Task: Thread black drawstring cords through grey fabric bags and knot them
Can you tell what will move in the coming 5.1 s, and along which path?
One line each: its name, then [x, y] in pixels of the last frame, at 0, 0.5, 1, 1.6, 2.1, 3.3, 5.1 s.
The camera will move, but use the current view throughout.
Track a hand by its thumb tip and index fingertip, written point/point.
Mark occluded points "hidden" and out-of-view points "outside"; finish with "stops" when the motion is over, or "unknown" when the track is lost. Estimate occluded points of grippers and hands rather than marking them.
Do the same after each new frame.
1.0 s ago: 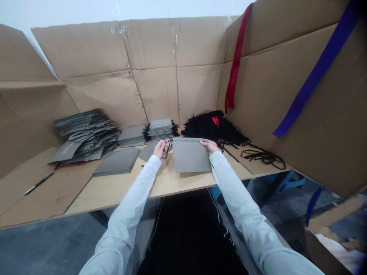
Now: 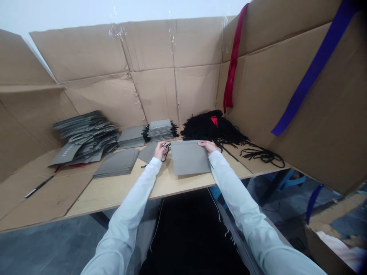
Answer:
black drawstring cord: [166, 151] [167, 150] [167, 152] [167, 155] [166, 156] [166, 161] [167, 156]
thin metal threading needle: [168, 144] hidden hidden hidden hidden hidden [208, 136]
right hand: [198, 144]/[201, 142] [197, 144]/[200, 142] [196, 145]/[198, 142] [198, 141]/[198, 141] [197, 142]/[197, 142] [197, 143]/[197, 142] [206, 135]/[206, 135]

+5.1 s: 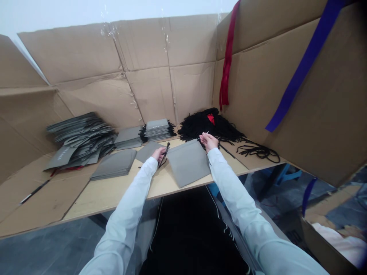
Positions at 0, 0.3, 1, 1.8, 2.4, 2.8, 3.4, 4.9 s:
grey fabric bag: [188, 163] [188, 163] [190, 163] [188, 165] [173, 169] stops
black drawstring cord: [164, 156] [164, 157] [165, 160] [159, 162] [187, 148] [187, 149] [189, 151] [187, 153]
thin metal threading needle: [205, 134] [201, 137] [201, 137] [203, 138] [204, 140] [206, 141] [210, 142] [209, 144]
right hand: [202, 133]/[203, 134] [203, 134]/[203, 133] [204, 138]/[206, 135] [213, 137]/[216, 134] [219, 137]/[222, 134] [221, 136]/[223, 133] [227, 138]/[230, 135] [226, 136]/[223, 136]

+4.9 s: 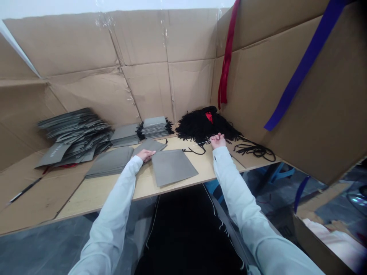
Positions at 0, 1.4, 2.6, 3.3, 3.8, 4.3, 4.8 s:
grey fabric bag: [173, 167] [170, 164] [168, 164] [165, 160] [164, 160] [168, 162] [165, 162]
black drawstring cord: [185, 150] [181, 148] [181, 147] [178, 142] [175, 144] [182, 141] [182, 142]
thin metal threading needle: [206, 142] hidden hidden [187, 140] [194, 135] hidden hidden
left hand: [157, 152]/[149, 156] [154, 151]/[147, 155] [151, 151]/[145, 155] [148, 147]/[141, 152] stops

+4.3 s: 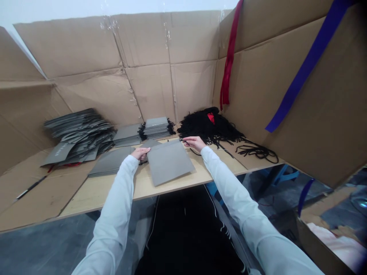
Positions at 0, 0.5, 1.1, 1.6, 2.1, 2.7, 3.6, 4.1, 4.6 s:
right hand: [186, 141]/[184, 139] [188, 141]/[189, 140] [184, 150]/[184, 145] [185, 144]/[185, 143] [189, 142]/[191, 141] [192, 140]/[194, 138] [191, 139]/[192, 139] [194, 138]/[195, 138] [192, 140]/[192, 139]

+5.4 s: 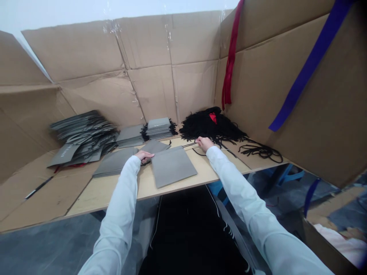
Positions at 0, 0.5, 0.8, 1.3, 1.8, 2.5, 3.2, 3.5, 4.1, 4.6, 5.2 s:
grey fabric bag: [173, 167] [182, 167] [181, 164] [180, 163] [179, 165] [185, 165] [185, 171] [193, 170] [187, 164] [189, 172] [179, 118]
black drawstring cord: [190, 144] [194, 145] [194, 143] [193, 143] [193, 144] [197, 143] [184, 137] [181, 133] [168, 131] [169, 139] [162, 134]
left hand: [155, 155]/[148, 157] [152, 162]/[154, 160] [150, 159]/[152, 159] [148, 159]/[150, 157] [151, 155]/[151, 155] [199, 146]/[199, 145] [182, 140]/[180, 142] [179, 134]/[180, 134] [170, 139]/[172, 140] [171, 148]/[171, 150] [167, 137]/[164, 135]
right hand: [197, 141]/[197, 143] [201, 140]/[201, 141] [202, 139]/[202, 141] [202, 139]/[202, 141] [199, 140]/[199, 142] [198, 141]/[197, 141] [188, 132]/[186, 133] [179, 123]/[178, 124] [167, 125]/[167, 127] [169, 131]/[166, 134] [162, 134]/[161, 134]

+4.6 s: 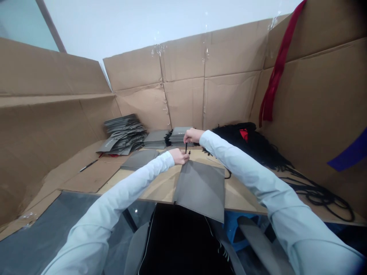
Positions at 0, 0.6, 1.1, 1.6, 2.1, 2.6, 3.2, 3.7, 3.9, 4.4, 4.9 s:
grey fabric bag: [201, 189] [201, 130] [207, 162] [209, 164] [209, 165] [210, 165] [210, 165] [213, 165] [213, 165] [214, 168] [214, 168]
black drawstring cord: [186, 149] [181, 143] [182, 154] [183, 157] [184, 156] [184, 157] [183, 155] [185, 155] stops
left hand: [187, 159]/[187, 161] [185, 147]/[184, 145] [182, 153]/[175, 152] [182, 156]/[178, 155] [181, 156]/[178, 152] [184, 161]/[182, 155] [185, 157]/[181, 154] [184, 155]/[181, 151] [183, 155]/[180, 150] [183, 155]/[181, 155] [185, 156]/[183, 153]
right hand: [188, 141]/[185, 144] [181, 143]/[180, 142] [185, 152]/[184, 153] [183, 156]/[184, 157] [184, 157]/[182, 158] [185, 159]/[184, 158] stops

